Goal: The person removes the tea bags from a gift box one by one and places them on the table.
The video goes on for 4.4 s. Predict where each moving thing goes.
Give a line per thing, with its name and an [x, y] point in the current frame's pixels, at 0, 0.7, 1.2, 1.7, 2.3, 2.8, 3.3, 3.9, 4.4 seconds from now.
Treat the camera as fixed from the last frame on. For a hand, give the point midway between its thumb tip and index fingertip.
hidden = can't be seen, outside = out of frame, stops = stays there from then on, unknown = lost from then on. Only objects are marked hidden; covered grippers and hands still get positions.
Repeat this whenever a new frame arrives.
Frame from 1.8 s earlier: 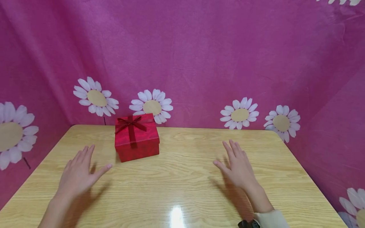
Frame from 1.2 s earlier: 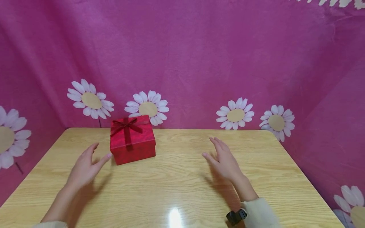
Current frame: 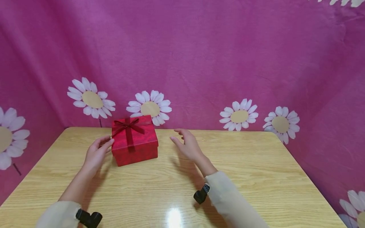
red gift box base: [136, 155] [136, 155] [141, 159] [146, 164] [153, 171] [161, 178] [168, 185] [174, 194] [176, 200]
red lid with ribbon bow: [134, 133] [133, 134] [139, 137] [145, 140] [153, 146] [161, 152] [169, 158] [175, 165] [176, 170]
left hand: [117, 136] [119, 138] [124, 140] [128, 141] [135, 146] [145, 153] [151, 158] [156, 164] [157, 170]
right hand: [175, 133] [158, 135] [165, 138] [170, 142] [177, 146] [185, 152] [192, 158] [198, 166] [201, 171]

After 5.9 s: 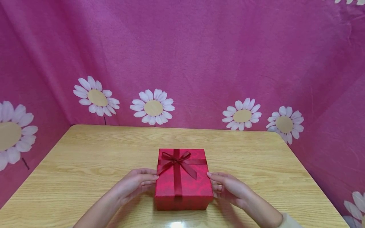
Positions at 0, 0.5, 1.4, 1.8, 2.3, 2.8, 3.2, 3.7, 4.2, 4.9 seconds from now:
red lid with ribbon bow: [182, 174] [183, 174] [183, 171] [183, 168] [185, 158] [185, 149] [182, 144] [172, 138] [160, 136] [146, 137]
left hand: [162, 173] [162, 172] [162, 170] [162, 167] [162, 156] [161, 147] [157, 142] [147, 137] [135, 135] [121, 137]
right hand: [208, 173] [208, 172] [207, 170] [207, 169] [210, 159] [210, 151] [207, 145] [200, 140] [194, 140] [180, 141]

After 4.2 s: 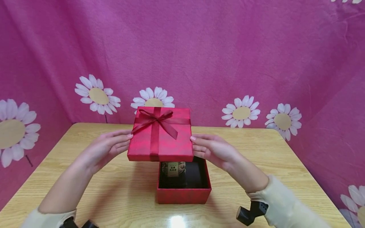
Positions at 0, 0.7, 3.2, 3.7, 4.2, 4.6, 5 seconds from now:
red lid with ribbon bow: [161, 133] [148, 134] [106, 167] [109, 180] stops
left hand: [137, 132] [123, 134] [86, 167] [91, 178] [93, 178] [97, 161] [125, 151]
right hand: [194, 136] [180, 138] [128, 177] [131, 189] [131, 184] [129, 182] [138, 178]

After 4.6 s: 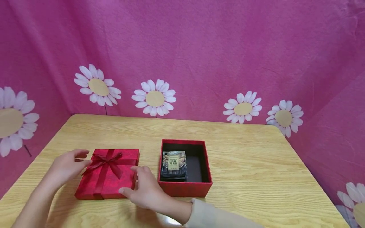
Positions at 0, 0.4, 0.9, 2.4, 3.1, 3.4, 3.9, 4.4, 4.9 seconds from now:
black tea bag with yellow label: [174, 165] [174, 165] [174, 165] [173, 164] [171, 164] [171, 163] [174, 161] [180, 155] [192, 144]
left hand: [97, 154] [126, 145] [156, 148] [165, 155] stops
right hand: [130, 175] [140, 171] [175, 152] [183, 155] [179, 154] [177, 156] [181, 153] [189, 148] [200, 139]

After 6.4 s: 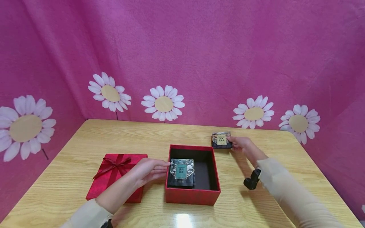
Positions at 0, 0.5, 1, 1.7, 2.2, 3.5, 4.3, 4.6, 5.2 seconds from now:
right hand: [226, 138] [226, 140] [229, 141] [233, 143] [233, 144] [206, 144] [193, 157] [191, 162] [188, 159]

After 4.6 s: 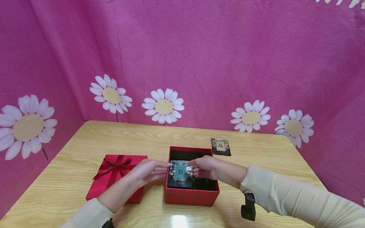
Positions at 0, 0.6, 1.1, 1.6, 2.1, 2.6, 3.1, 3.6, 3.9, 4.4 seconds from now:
black tea bag with teal label: [181, 174] [178, 171] [175, 170] [176, 170] [178, 170] [178, 168] [185, 167] [194, 165] [197, 164] [206, 157]
right hand: [190, 163] [188, 160] [180, 157] [180, 164] [185, 165] [184, 164] [194, 160] [201, 157] [204, 155] [212, 148]

